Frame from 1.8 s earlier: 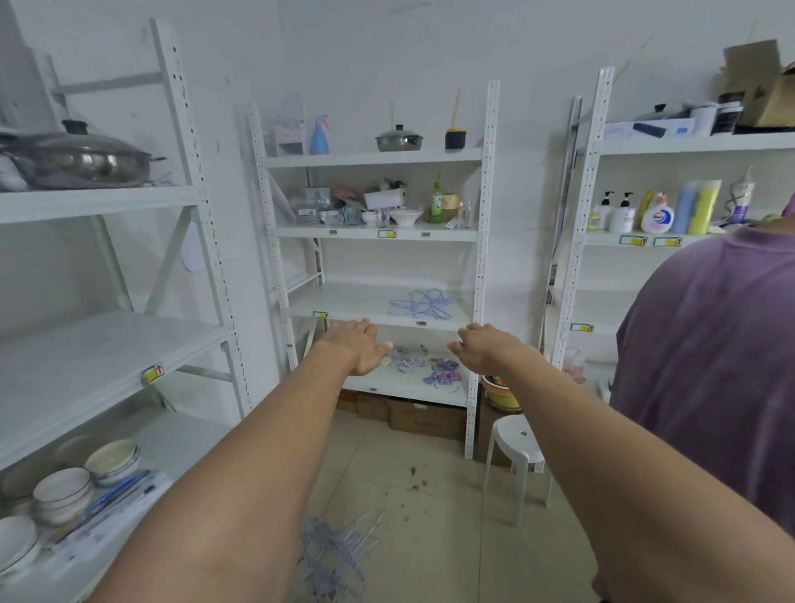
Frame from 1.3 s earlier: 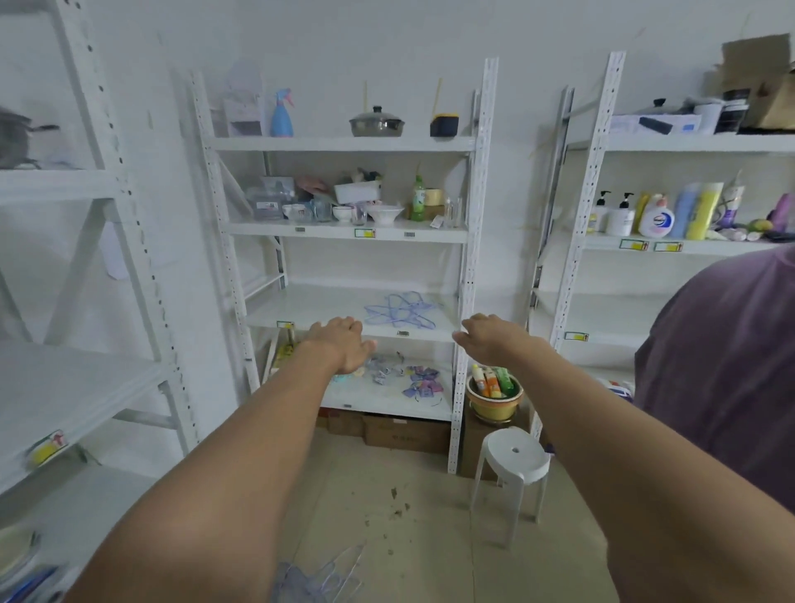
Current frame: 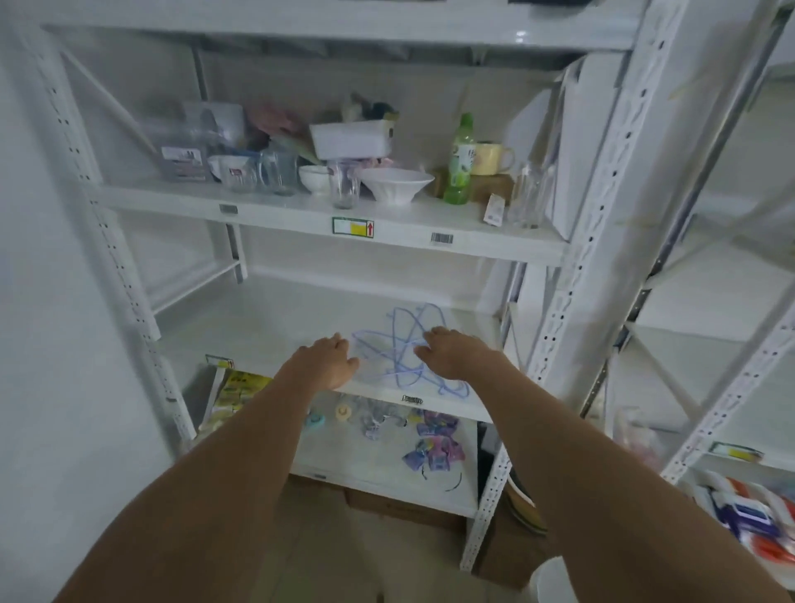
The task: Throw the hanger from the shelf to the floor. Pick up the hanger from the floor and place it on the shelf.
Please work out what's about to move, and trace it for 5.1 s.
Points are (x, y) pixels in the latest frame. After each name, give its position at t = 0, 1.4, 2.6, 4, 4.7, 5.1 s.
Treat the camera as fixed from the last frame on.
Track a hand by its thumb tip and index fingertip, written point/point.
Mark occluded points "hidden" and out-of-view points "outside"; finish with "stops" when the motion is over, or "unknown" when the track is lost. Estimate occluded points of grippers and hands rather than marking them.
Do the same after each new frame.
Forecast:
left hand: (354, 355)/(342, 336) outside outside outside outside outside
right hand: (420, 342)/(429, 333) outside outside outside outside outside

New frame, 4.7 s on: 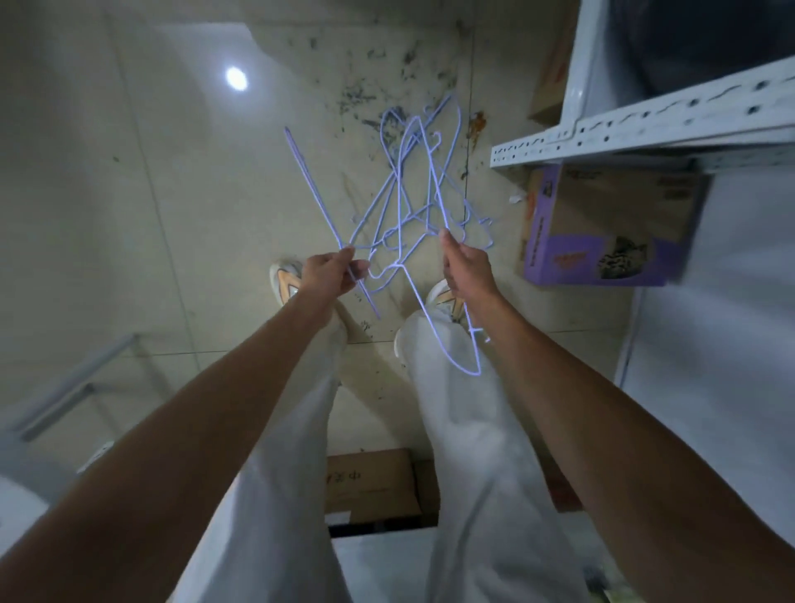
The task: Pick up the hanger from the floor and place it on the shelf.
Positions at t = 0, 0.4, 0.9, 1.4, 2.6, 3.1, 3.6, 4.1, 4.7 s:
light blue wire hanger: (333, 224) (347, 258) (610, 587) hidden outside outside outside hidden hidden
light blue wire hanger: (435, 249) (471, 290) (637, 557) outside outside outside stops
left hand: (351, 248)/(358, 261) (325, 260)/(349, 293) (492, 550)/outside outside outside outside outside outside (186, 440)/(275, 355)
right hand: (438, 227)/(450, 268) (479, 306)/(461, 360) outside outside outside outside outside outside outside/(331, 584)

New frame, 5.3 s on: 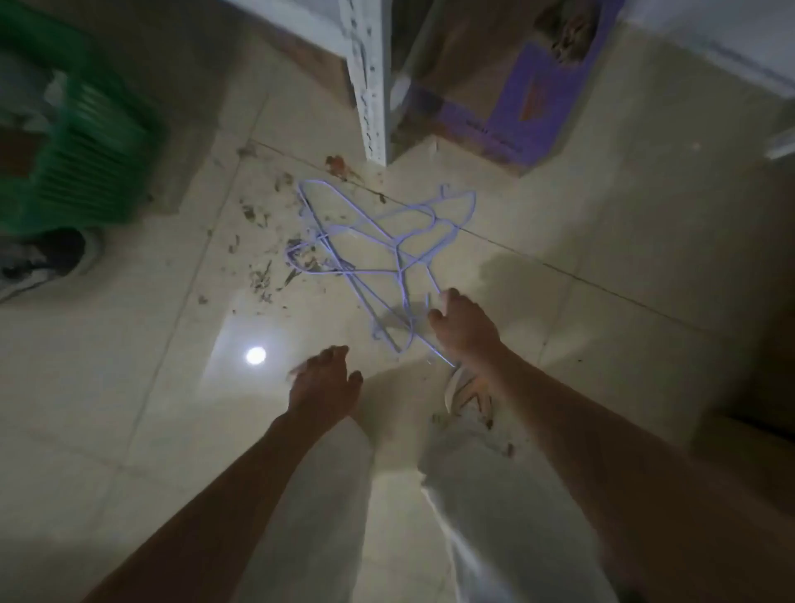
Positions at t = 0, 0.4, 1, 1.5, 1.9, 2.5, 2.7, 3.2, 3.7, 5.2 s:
light blue wire hanger: (366, 259) (362, 262) (377, 289) (333, 385) hidden hidden hidden hidden hidden hidden
light blue wire hanger: (383, 239) (385, 241) (392, 254) (535, 282) hidden hidden hidden hidden hidden hidden
left hand: (356, 374)/(344, 347) (362, 290)/(359, 296) (365, 310)/(366, 323) (333, 378)/(325, 405) unknown
right hand: (438, 312)/(446, 304) (400, 298)/(413, 302) (426, 311)/(434, 322) (484, 414)/(479, 449) unknown

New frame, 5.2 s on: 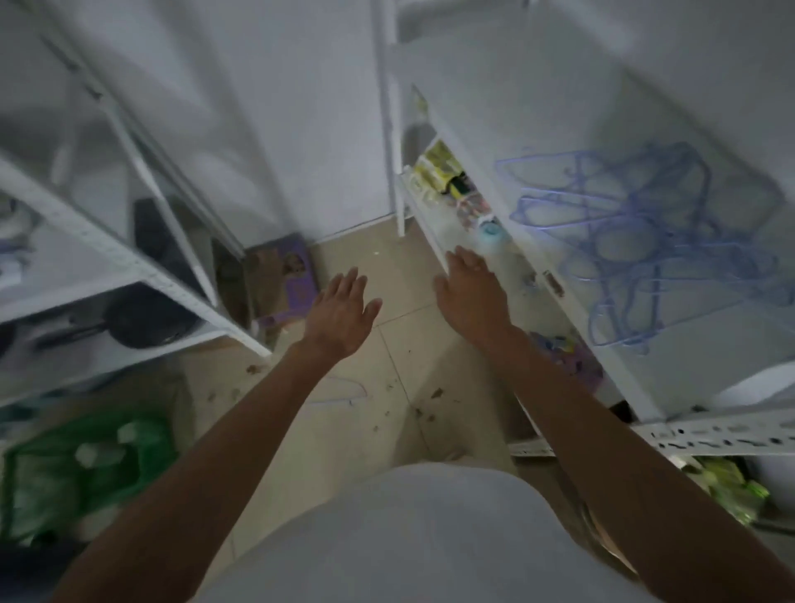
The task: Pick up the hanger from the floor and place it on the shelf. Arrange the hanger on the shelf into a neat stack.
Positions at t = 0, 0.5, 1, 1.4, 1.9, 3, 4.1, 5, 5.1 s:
light blue wire hanger: (596, 205) (596, 205) (596, 205) (596, 205) (596, 205) (596, 205) (596, 205) (568, 209) (565, 209)
light blue wire hanger: (333, 393) (333, 393) (333, 393) (333, 393) (313, 394) (333, 261) (568, 241) (611, 231) (612, 233)
left hand: (377, 299)/(362, 277) (215, 452)/(206, 435) (226, 403)/(218, 393) (283, 390)/(275, 386) (305, 399)/(308, 412) (310, 231)/(308, 246) (567, 183)/(558, 197) (598, 176)/(601, 177) (591, 184)/(584, 189)
right hand: (440, 277)/(453, 258) (283, 408)/(295, 388) (298, 359)/(305, 352) (317, 371)/(321, 362) (330, 380)/(337, 378) (342, 274)/(331, 279) (566, 269)/(555, 259) (624, 240)/(639, 242) (622, 243)/(637, 244)

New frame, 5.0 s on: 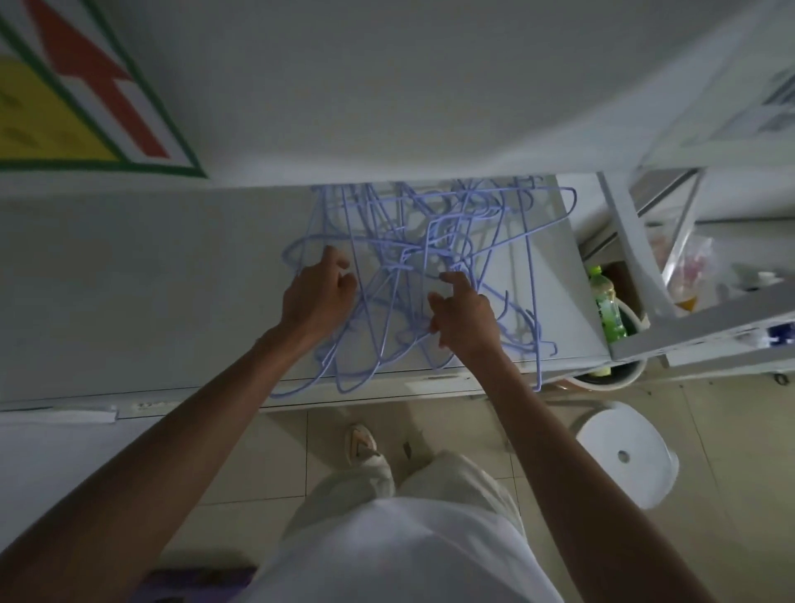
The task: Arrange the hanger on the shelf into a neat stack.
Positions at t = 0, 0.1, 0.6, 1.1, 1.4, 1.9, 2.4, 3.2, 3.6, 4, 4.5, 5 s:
light blue wire hanger: (329, 286) (330, 290) (318, 305) (239, 340) (240, 288) (251, 339) (222, 381) (230, 375) (228, 370) (244, 357) (231, 359) (217, 363)
light blue wire hanger: (397, 280) (401, 280) (415, 255) (435, 253) (420, 267) (292, 317) (230, 379) (238, 374) (235, 368) (248, 357) (236, 358) (221, 363)
left hand: (345, 273)/(344, 267) (353, 286)/(350, 293) (377, 310)/(375, 325) (289, 339)/(279, 354) (256, 323)/(281, 323) (260, 332)/(285, 332) (224, 373)/(243, 360) (236, 334)/(254, 364) (223, 336)/(242, 363) (240, 331)/(255, 355) (191, 353)/(214, 370) (205, 329)/(227, 355)
right hand: (436, 294)/(439, 278) (437, 297)/(440, 280) (442, 266)/(424, 279) (469, 266)/(455, 281) (439, 271)/(437, 299) (333, 373)/(333, 384) (264, 449)/(250, 465) (268, 421)/(252, 462) (265, 431)/(262, 457) (397, 298)/(403, 321) (386, 296)/(379, 308) (384, 296)/(384, 299)

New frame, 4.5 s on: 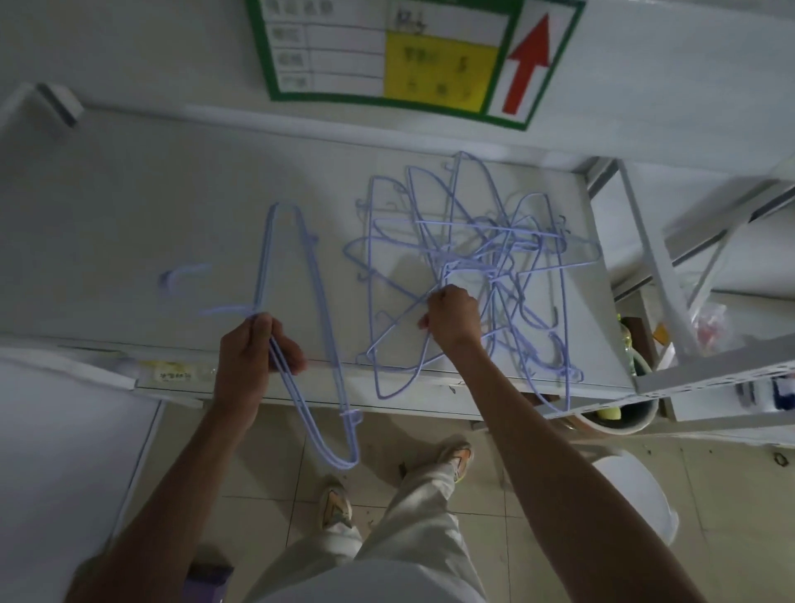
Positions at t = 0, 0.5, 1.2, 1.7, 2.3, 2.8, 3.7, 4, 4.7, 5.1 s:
light blue wire hanger: (397, 283) (397, 283) (397, 283) (397, 283) (397, 283) (397, 283) (397, 283) (397, 283) (399, 281) (421, 285)
light blue wire hanger: (302, 329) (294, 329) (311, 327) (279, 329) (285, 361) (328, 350) (350, 362) (349, 356) (330, 359) (253, 398)
light blue wire hanger: (491, 245) (491, 245) (492, 255) (465, 263) (351, 336) (369, 334) (363, 351) (350, 349) (326, 356) (283, 373)
light blue wire hanger: (306, 329) (297, 329) (315, 327) (283, 329) (291, 361) (333, 349) (353, 362) (352, 356) (333, 360) (258, 398)
left hand: (268, 318)/(286, 337) (288, 296)/(303, 324) (317, 300)/(324, 329) (259, 286)/(277, 313) (297, 305)/(303, 335) (326, 310)/(349, 323) (371, 331)/(384, 352) (367, 330)/(383, 344) (338, 318)/(359, 329) (258, 346)/(286, 356)
right hand: (438, 300)/(429, 310) (437, 299)/(434, 303) (522, 289)/(525, 290) (517, 291)/(519, 282) (378, 304)/(404, 267) (308, 219)/(327, 199) (337, 264)/(318, 276) (378, 261)/(350, 271) (432, 286)/(448, 288) (447, 260)/(442, 251)

